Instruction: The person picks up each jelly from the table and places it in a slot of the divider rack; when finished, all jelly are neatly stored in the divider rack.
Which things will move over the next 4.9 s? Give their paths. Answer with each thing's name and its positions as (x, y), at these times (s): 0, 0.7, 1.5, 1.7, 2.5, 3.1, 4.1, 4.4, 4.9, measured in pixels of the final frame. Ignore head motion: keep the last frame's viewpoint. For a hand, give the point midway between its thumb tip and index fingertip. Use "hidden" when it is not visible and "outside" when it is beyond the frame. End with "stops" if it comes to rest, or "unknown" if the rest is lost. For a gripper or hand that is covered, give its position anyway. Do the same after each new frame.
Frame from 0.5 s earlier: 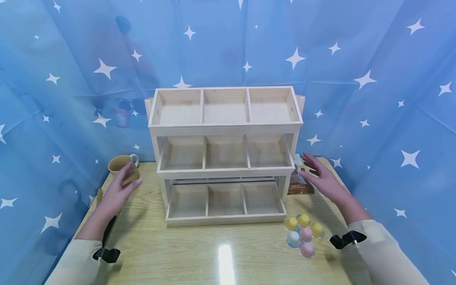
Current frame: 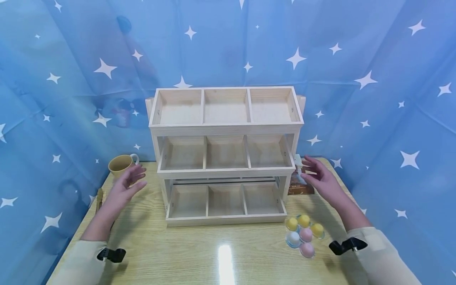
yellow jelly cup: (318, 230) (318, 230) (318, 230) (318, 230) (318, 224) (313, 208) (260, 199) (246, 199) (220, 202)
left hand: (148, 173) (169, 181) (171, 183) stops
right hand: (309, 165) (309, 189) (318, 216) (318, 220) (321, 224) (316, 208) (263, 199) (249, 200) (223, 204)

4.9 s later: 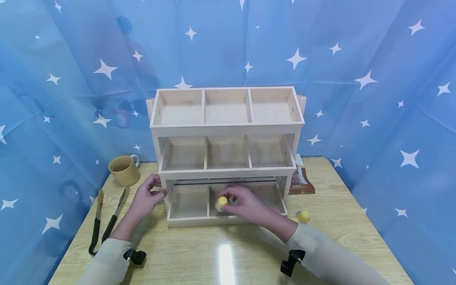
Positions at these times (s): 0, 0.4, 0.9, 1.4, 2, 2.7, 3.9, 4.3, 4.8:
yellow jelly cup: (222, 203) (205, 205) (190, 204) (183, 205) (181, 207) stops
right hand: (225, 204) (207, 207) (192, 206) (186, 206) (183, 209) (193, 207) (265, 220) (294, 217) (310, 225)

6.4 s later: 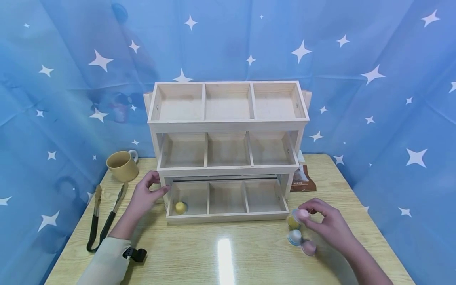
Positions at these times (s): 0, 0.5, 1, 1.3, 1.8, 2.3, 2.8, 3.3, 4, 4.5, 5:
pink jelly cup: (301, 215) (270, 209) (240, 207) (225, 207) (206, 204) (195, 202) (192, 204) (192, 207) stops
right hand: (304, 215) (274, 210) (244, 209) (229, 209) (210, 207) (198, 203) (196, 204) (195, 204) (206, 204) (228, 210) (259, 213)

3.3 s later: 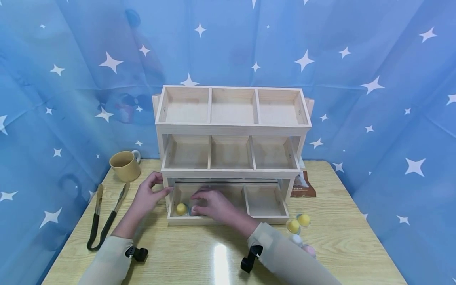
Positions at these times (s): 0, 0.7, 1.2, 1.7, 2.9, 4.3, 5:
pale blue jelly cup: (296, 239) (296, 239) (296, 239) (296, 239) (296, 239) (289, 227) (251, 213)
right hand: (197, 205) (208, 206) (230, 212) (260, 216) (299, 236) (292, 228) (255, 214)

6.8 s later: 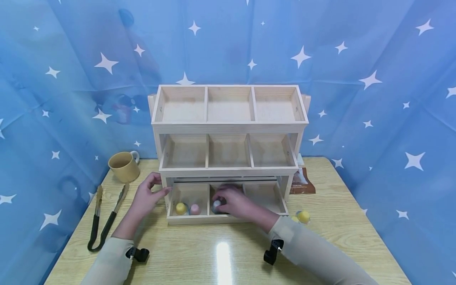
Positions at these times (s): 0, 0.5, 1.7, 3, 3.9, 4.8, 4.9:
pink jelly cup: (307, 250) (307, 250) (307, 250) (304, 246) (270, 213) (235, 202) (233, 203)
right hand: (219, 207) (223, 203) (300, 225) (304, 246) (271, 217) (238, 205) (236, 204)

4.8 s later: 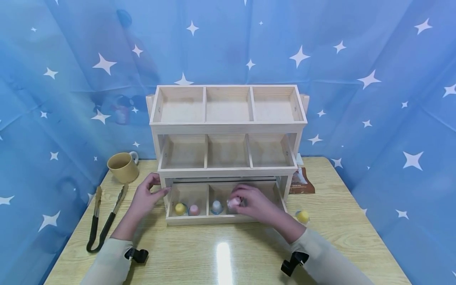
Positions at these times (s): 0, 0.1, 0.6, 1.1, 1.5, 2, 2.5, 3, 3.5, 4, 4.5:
right hand: (237, 205) (235, 205) (233, 205) (232, 207) (232, 205) (249, 205) (283, 210) (296, 219) (295, 225) (293, 228) (298, 224)

